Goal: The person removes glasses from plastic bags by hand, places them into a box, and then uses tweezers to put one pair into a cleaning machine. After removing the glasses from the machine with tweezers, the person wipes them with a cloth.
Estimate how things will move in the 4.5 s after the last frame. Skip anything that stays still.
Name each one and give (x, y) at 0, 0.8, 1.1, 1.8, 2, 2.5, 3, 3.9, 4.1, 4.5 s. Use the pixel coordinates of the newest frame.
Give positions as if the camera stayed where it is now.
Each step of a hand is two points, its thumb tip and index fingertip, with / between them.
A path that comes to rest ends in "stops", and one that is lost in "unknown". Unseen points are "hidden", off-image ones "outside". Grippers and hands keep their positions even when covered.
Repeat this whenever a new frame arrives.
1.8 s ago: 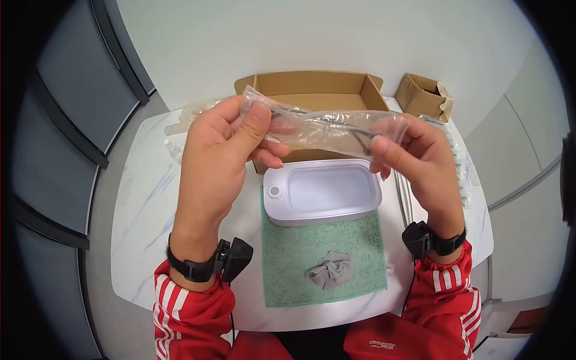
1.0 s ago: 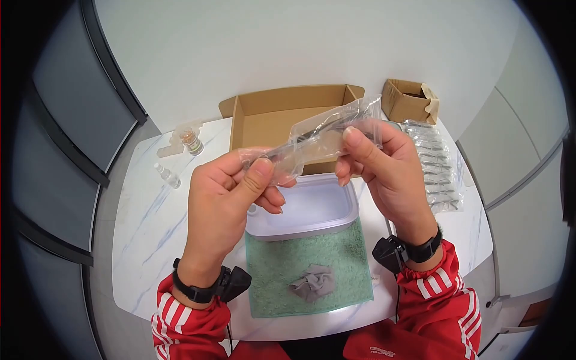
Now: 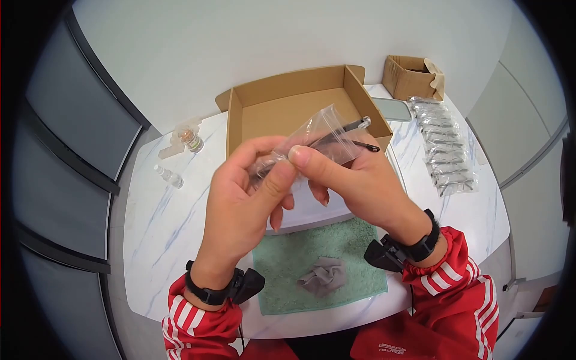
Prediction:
dark thin-framed glasses: (315, 148) (292, 133) (322, 120) (322, 166) (359, 95) (332, 96) (330, 110) (326, 93) stops
clear plastic bag: (306, 146) (288, 131) (276, 138) (260, 198) (221, 205) (229, 212) (245, 231) (240, 220) (273, 224) (277, 252)
left hand: (289, 160)/(291, 152) (242, 162)/(243, 146) (237, 184)/(237, 167) (258, 232)/(259, 224) (213, 225)/(218, 226) (202, 225)/(209, 230) (213, 233)/(218, 236) (211, 228)/(217, 228) (241, 249)/(245, 246) (243, 292)/(244, 292)
right hand: (296, 156)/(296, 165) (365, 109)/(353, 102) (390, 93)/(373, 89) (355, 165)/(353, 156) (399, 92)/(401, 96) (344, 84)/(352, 82) (335, 104)/(335, 103) (296, 89)/(301, 86) (252, 217)/(254, 188) (307, 266)/(318, 269)

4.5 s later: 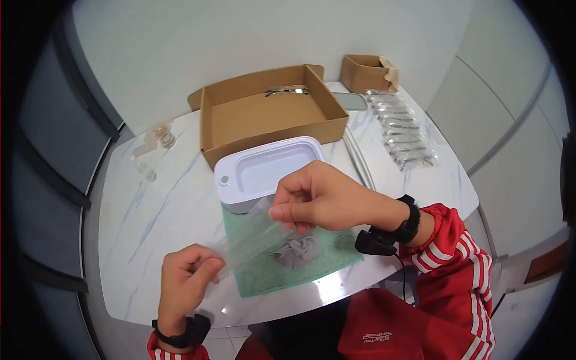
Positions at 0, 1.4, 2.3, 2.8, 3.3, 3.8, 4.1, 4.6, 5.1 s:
clear plastic bag: (248, 236) (171, 222) stops
dark thin-framed glasses: (419, 162) (281, 215) (284, 229) (282, 226) (277, 224) (279, 198) (286, 194) (317, 154) (305, 164)
clear plastic bag: (419, 162) (286, 218) (286, 229) (282, 226) (271, 226) (274, 202) (272, 199) (185, 197) (149, 232)
left hand: (217, 262)/(218, 262) (271, 226)/(275, 209) (274, 227)/(270, 218) (272, 218)/(273, 207) (267, 225)/(269, 213) (242, 205)/(248, 197) (229, 199)/(238, 197) (149, 207)/(159, 206) (139, 232)/(131, 238)
right hand: (276, 212)/(288, 220) (310, 225)/(302, 201) (301, 221)/(297, 202) (305, 209)/(304, 195) (310, 206)/(303, 190) (322, 179)/(321, 176) (325, 176)/(327, 174) (357, 146)/(354, 152) (350, 152)/(347, 161)

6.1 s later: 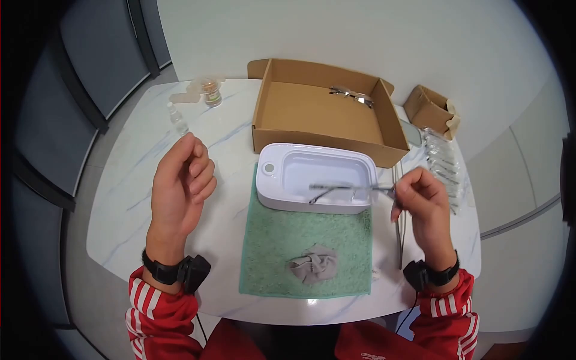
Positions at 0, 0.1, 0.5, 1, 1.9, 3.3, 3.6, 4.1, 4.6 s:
dark thin-framed glasses: (354, 191) (369, 145) (348, 104) (344, 114) (353, 101) stops
dark thin-framed glasses: (442, 205) (442, 205) (442, 205) (442, 205) (442, 205) (306, 224) (310, 229) (307, 244) (303, 231)
clear plastic bag: (442, 205) (442, 205) (442, 205) (442, 205) (442, 205) (313, 222) (317, 227) (309, 240) (302, 227)
left hand: (189, 136)/(195, 155) (186, 140)/(192, 156) (194, 154)/(197, 166) (198, 160)/(201, 171) (202, 161)/(202, 175) (280, 219)/(288, 207) (293, 229)/(298, 216) (304, 240)/(307, 224) (287, 223)/(292, 213)
right hand: (402, 184)/(403, 191) (418, 139)/(418, 144) (368, 93)/(371, 97) (349, 112)/(351, 110) (411, 110)/(412, 107) (371, 225)/(365, 200) (356, 218)/(351, 207) (330, 244)/(326, 223) (357, 223)/(357, 208)

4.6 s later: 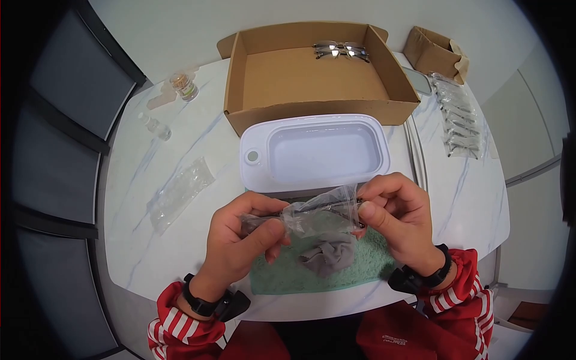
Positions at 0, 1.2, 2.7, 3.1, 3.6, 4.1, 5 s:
dark thin-framed glasses: (311, 214) (412, 134) (377, 172) (376, 176) (375, 178) (351, 203) (311, 34)
clear plastic bag: (304, 216) (182, 187) (178, 185) (182, 189) (176, 197) stops
left hand: (277, 224)/(284, 208) (134, 196)/(151, 191) (169, 181)/(160, 176) (200, 190)/(174, 192) (200, 191)/(161, 188) (282, 223)/(302, 213) (224, 223)/(238, 204)
right hand: (364, 212)/(361, 192) (448, 150)/(446, 130) (434, 152)/(420, 145) (432, 153)/(418, 145) (428, 156)/(415, 147) (420, 178)/(406, 168) (331, 35)/(334, 30)

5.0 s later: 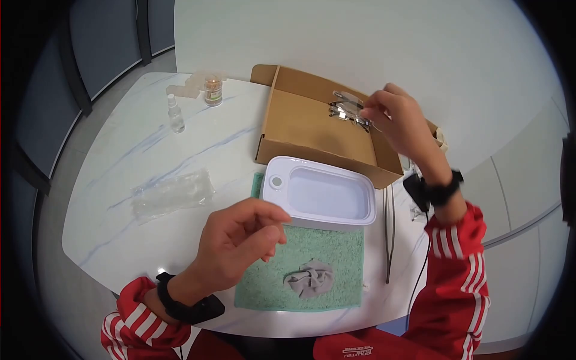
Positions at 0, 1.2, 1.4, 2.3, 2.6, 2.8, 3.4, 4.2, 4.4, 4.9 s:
dark thin-framed glasses: (358, 106) (352, 126) stops
dark thin-framed glasses: (427, 218) (427, 218) (427, 218) (300, 242) (293, 240) (292, 237) (298, 249) stops
clear plastic bag: (427, 218) (427, 218) (427, 218) (309, 243) (308, 238) (307, 236) (312, 247) (321, 244) (317, 248) (310, 244)
left hand: (272, 228)/(286, 215) (244, 213)/(248, 222) (248, 215)/(252, 223) (311, 237)/(311, 235) (306, 229)/(305, 226) (299, 224)/(299, 222) (318, 239)/(316, 232) (300, 232)/(308, 232) (310, 241)/(314, 233) (314, 249)/(310, 242)
right hand: (369, 112)/(372, 110) (427, 183)/(429, 178) (427, 226)/(429, 218) (357, 255)/(363, 234) (381, 230)/(383, 214) (382, 226)/(379, 213) (357, 248)/(353, 234) (374, 247)/(371, 232) (359, 250)/(361, 240) (359, 253)/(359, 230)

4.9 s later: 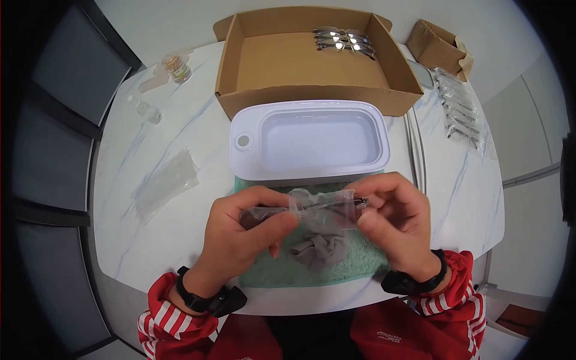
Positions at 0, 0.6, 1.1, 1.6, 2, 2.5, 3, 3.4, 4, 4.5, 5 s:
dark thin-framed glasses: (306, 210) (325, 186) (367, 152) (361, 165) (351, 177) (350, 197) (333, 208) (311, 236) (328, 27) (325, 48) (323, 47)
clear plastic bag: (299, 211) (304, 187) (246, 163) (163, 181) stops
left hand: (293, 222)/(294, 211) (260, 196)/(266, 184) (196, 179)/(201, 173) (140, 188)/(135, 185) (162, 172)/(143, 186) (172, 170)/(148, 177) (271, 198)/(284, 187) (285, 221)/(296, 210) (254, 206)/(273, 210) (238, 208)/(267, 223) (238, 204)/(263, 223)
right hand: (358, 222)/(356, 187) (407, 171)/(400, 165) (439, 150)/(427, 145) (440, 153)/(426, 147) (437, 157)/(421, 153) (424, 163)/(410, 163) (402, 173)/(393, 169) (355, 232)/(358, 216) (353, 38)/(356, 33) (356, 50)/(356, 46) (459, 86)/(460, 83)

